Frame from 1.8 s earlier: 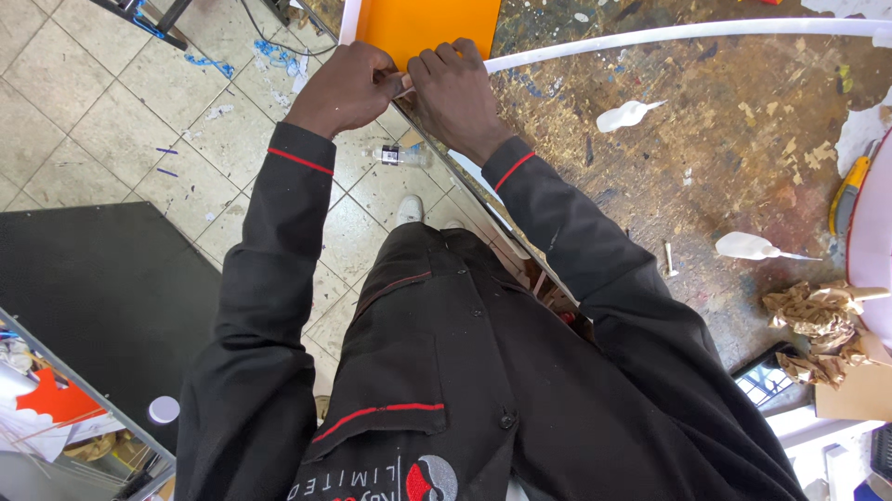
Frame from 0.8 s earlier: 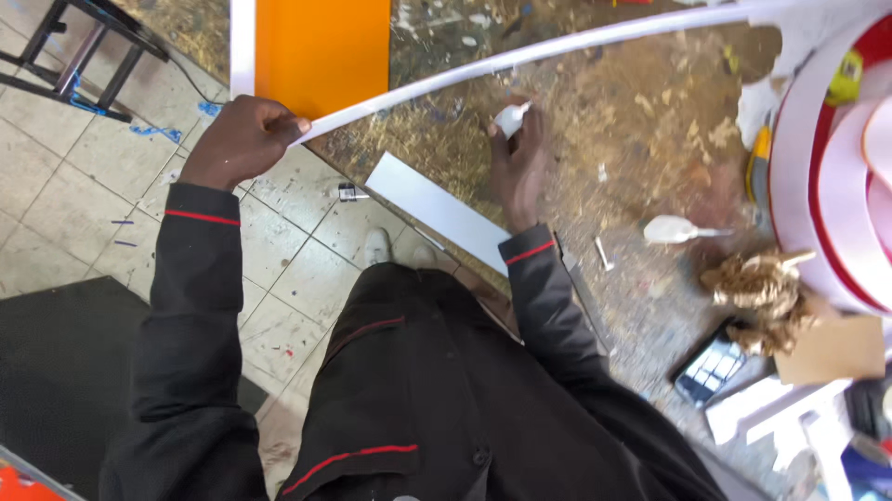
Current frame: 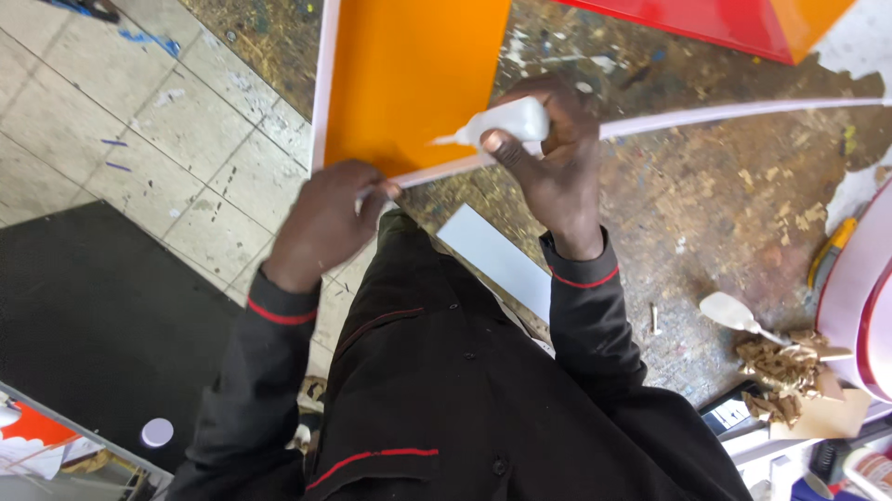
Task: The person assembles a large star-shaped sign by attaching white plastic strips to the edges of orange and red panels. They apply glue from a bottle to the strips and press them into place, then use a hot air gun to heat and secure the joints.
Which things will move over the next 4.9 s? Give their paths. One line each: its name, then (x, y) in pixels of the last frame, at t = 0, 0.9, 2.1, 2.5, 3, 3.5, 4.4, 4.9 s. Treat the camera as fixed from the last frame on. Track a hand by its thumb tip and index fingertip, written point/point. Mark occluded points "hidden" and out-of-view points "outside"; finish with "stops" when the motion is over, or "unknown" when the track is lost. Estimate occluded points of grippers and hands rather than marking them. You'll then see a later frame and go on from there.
wide translucent glue bottle with thin nozzle: (505, 124) (447, 119) (461, 112) (468, 104) (516, 91) (593, 117) (751, 237) (736, 237)
long white plastic edging strip: (655, 121) (594, 103) (591, 90) (599, 88) (636, 89) (685, 96) (668, 118) (684, 118)
left hand: (392, 189)/(386, 196) (394, 187)/(387, 188) (389, 182)/(378, 177) (387, 177)/(373, 183) (389, 182)/(375, 186) (387, 187)/(378, 188) (381, 177)/(373, 170) (382, 173)/(377, 165)
right hand: (487, 133)/(500, 112) (411, 117)/(426, 99) (425, 119)/(440, 87) (436, 110)/(451, 89) (485, 92)/(503, 89) (574, 130)/(617, 109) (736, 234)/(776, 228) (655, 235)/(659, 240)

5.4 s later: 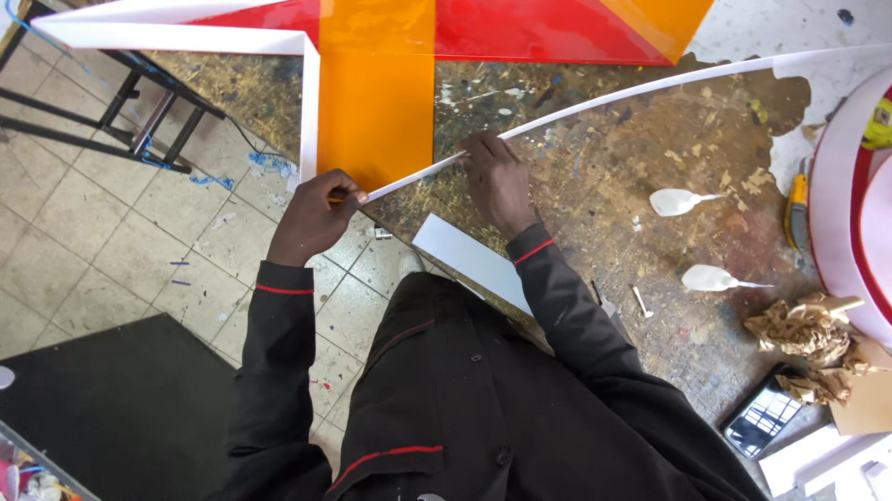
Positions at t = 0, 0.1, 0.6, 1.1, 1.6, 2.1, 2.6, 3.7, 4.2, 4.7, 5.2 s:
long white plastic edging strip: (585, 106) (582, 106) (576, 103) (568, 110) (567, 113) (563, 117) (562, 118) (562, 119) (566, 119) (570, 117) (586, 114)
left hand: (358, 196)/(357, 197) (359, 195)/(358, 197) (361, 197)/(359, 196) (364, 196)/(357, 198) (363, 196)/(358, 199) (362, 195)/(355, 200) (362, 195)/(356, 199) (356, 199)/(350, 209) (408, 173)/(396, 185) (413, 171)/(431, 166) (410, 185)/(440, 167)

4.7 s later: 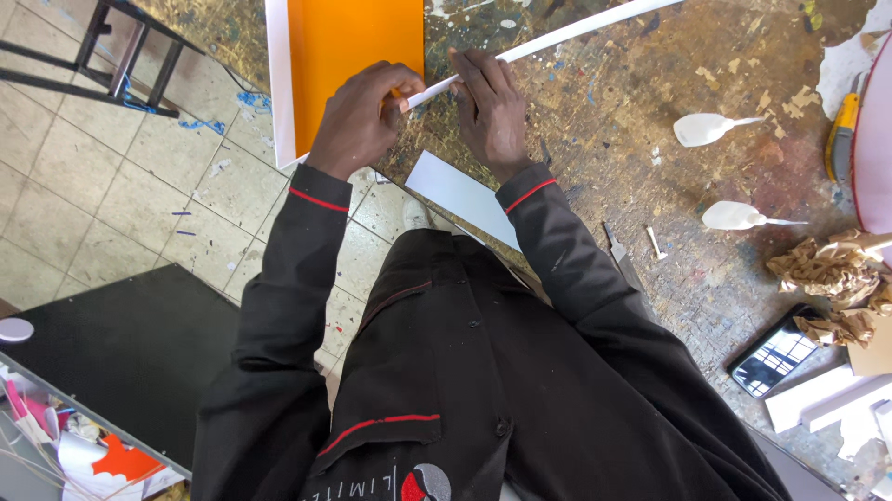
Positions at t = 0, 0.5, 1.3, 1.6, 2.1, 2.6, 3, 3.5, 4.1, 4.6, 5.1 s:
long white plastic edging strip: (581, 26) (599, 21) (570, 35) (586, 38) (571, 59) (581, 59) (572, 27) (617, 21) (596, 22) (614, 17) (641, 6)
left hand: (399, 101)/(419, 94) (397, 118)/(430, 95) (410, 122)/(432, 97) (411, 121)/(430, 101) (418, 132)/(438, 108) (417, 133)/(437, 109) (409, 123)/(423, 98) (413, 121)/(431, 99) (422, 134)/(428, 98) (434, 152)/(438, 100) (431, 129)/(437, 107)
right hand: (460, 81)/(451, 52) (461, 82)/(455, 52) (473, 99)/(474, 44) (542, 131)/(555, 90) (591, 233)/(588, 218) (587, 234)/(585, 223) (576, 224)/(577, 217) (518, 180)/(512, 175) (497, 171)/(494, 169) (470, 151)/(468, 146) (535, 67)/(529, 55)

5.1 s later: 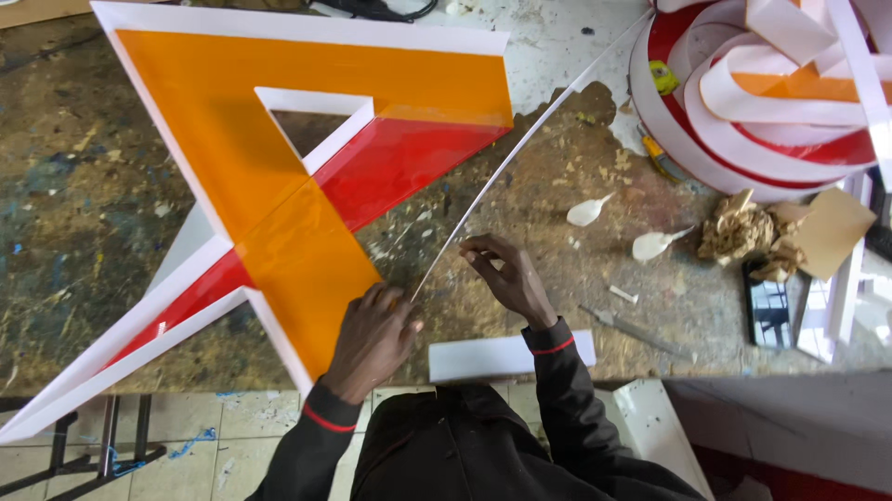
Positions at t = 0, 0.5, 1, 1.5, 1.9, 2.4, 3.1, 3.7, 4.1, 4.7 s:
small white spray bottle: hidden outside outside (452, 118) (495, 230) (496, 357) (525, 427) (683, 361) (685, 351) (600, 352)
thin white spray nozzle: (623, 294) (623, 294) (623, 294) (623, 294) (623, 294) (623, 294) (623, 294) (623, 294) (633, 300) (578, 324)
long white plastic edging strip: (495, 175) (470, 211) stops
left hand: (420, 326)/(412, 308) (443, 130)/(425, 109) (437, 136)/(423, 124) (422, 97)/(442, 100) (464, 255)/(471, 235) (357, 460)/(384, 416) (517, 402)/(529, 373) (618, 309)/(625, 299) (632, 310)/(630, 308) (573, 331)/(588, 328)
right hand: (466, 250)/(457, 246) (459, 42)/(464, 28) (446, 13)/(447, 6) (462, 138)/(450, 122) (485, 240)/(466, 233) (489, 358)/(470, 344) (498, 421)/(480, 391) (671, 341)/(652, 328) (688, 326)/(644, 320) (602, 306)/(560, 334)

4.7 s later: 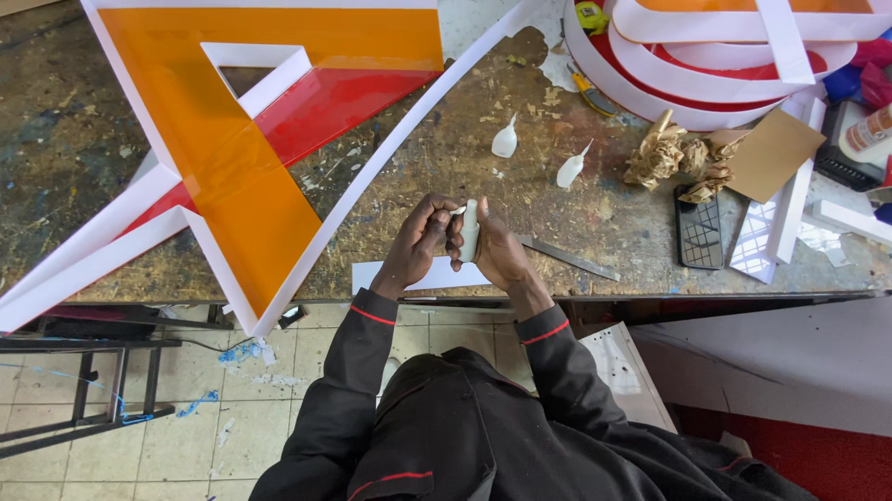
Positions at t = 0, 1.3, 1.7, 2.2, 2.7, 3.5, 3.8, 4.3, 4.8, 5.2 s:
small white spray bottle: (468, 231) (448, 264) (467, 293) (469, 296) (462, 297) (336, 229) hidden hidden hidden hidden
thin white spray nozzle: (456, 212) (423, 250) (444, 278) (450, 284) (397, 264) (320, 235) (280, 239) hidden hidden hidden
left hand: (444, 213)/(461, 212) (429, 247)/(431, 253) (442, 268)/(441, 276) (447, 280)/(451, 276) (444, 286)/(444, 283) (260, 287)/(259, 275) (214, 284)/(218, 274) (212, 254)/(214, 244) stops
right hand: (484, 199)/(451, 231) (439, 234)/(432, 280) (455, 260)/(454, 306) (463, 268)/(452, 311) (453, 269)/(450, 313) (329, 214)/(336, 232) (255, 220)/(299, 223) (297, 225)/(321, 233) (270, 247)/(302, 246) (262, 245)/(298, 246)

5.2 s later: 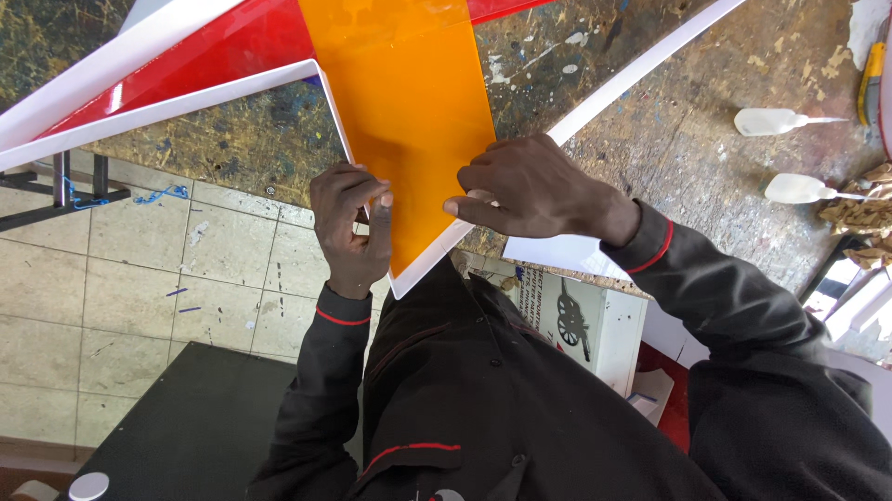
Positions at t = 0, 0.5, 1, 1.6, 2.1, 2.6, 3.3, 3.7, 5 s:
small white spray bottle: hidden hidden hidden hidden hidden (518, 211) (559, 289) (532, 329) (483, 248)
thin white spray nozzle: hidden hidden hidden (511, 188) (512, 200) (502, 203) (535, 268) (517, 303) (520, 211)
left hand: (382, 192)/(391, 180) (379, 190)/(391, 180) (381, 194)/(389, 183) (383, 193)/(394, 180) (382, 192)/(395, 182) (391, 200)/(399, 189) (462, 336)/(470, 331) (446, 397)/(456, 398) (412, 259)/(418, 254)
right hand: (454, 200)/(493, 208) (456, 204)/(490, 216) (501, 186)/(525, 205) (524, 166)/(546, 201) (525, 172)/(539, 212) (523, 189)/(526, 217) (581, 274)/(524, 277) (517, 341)/(509, 318) (480, 260)/(489, 217)

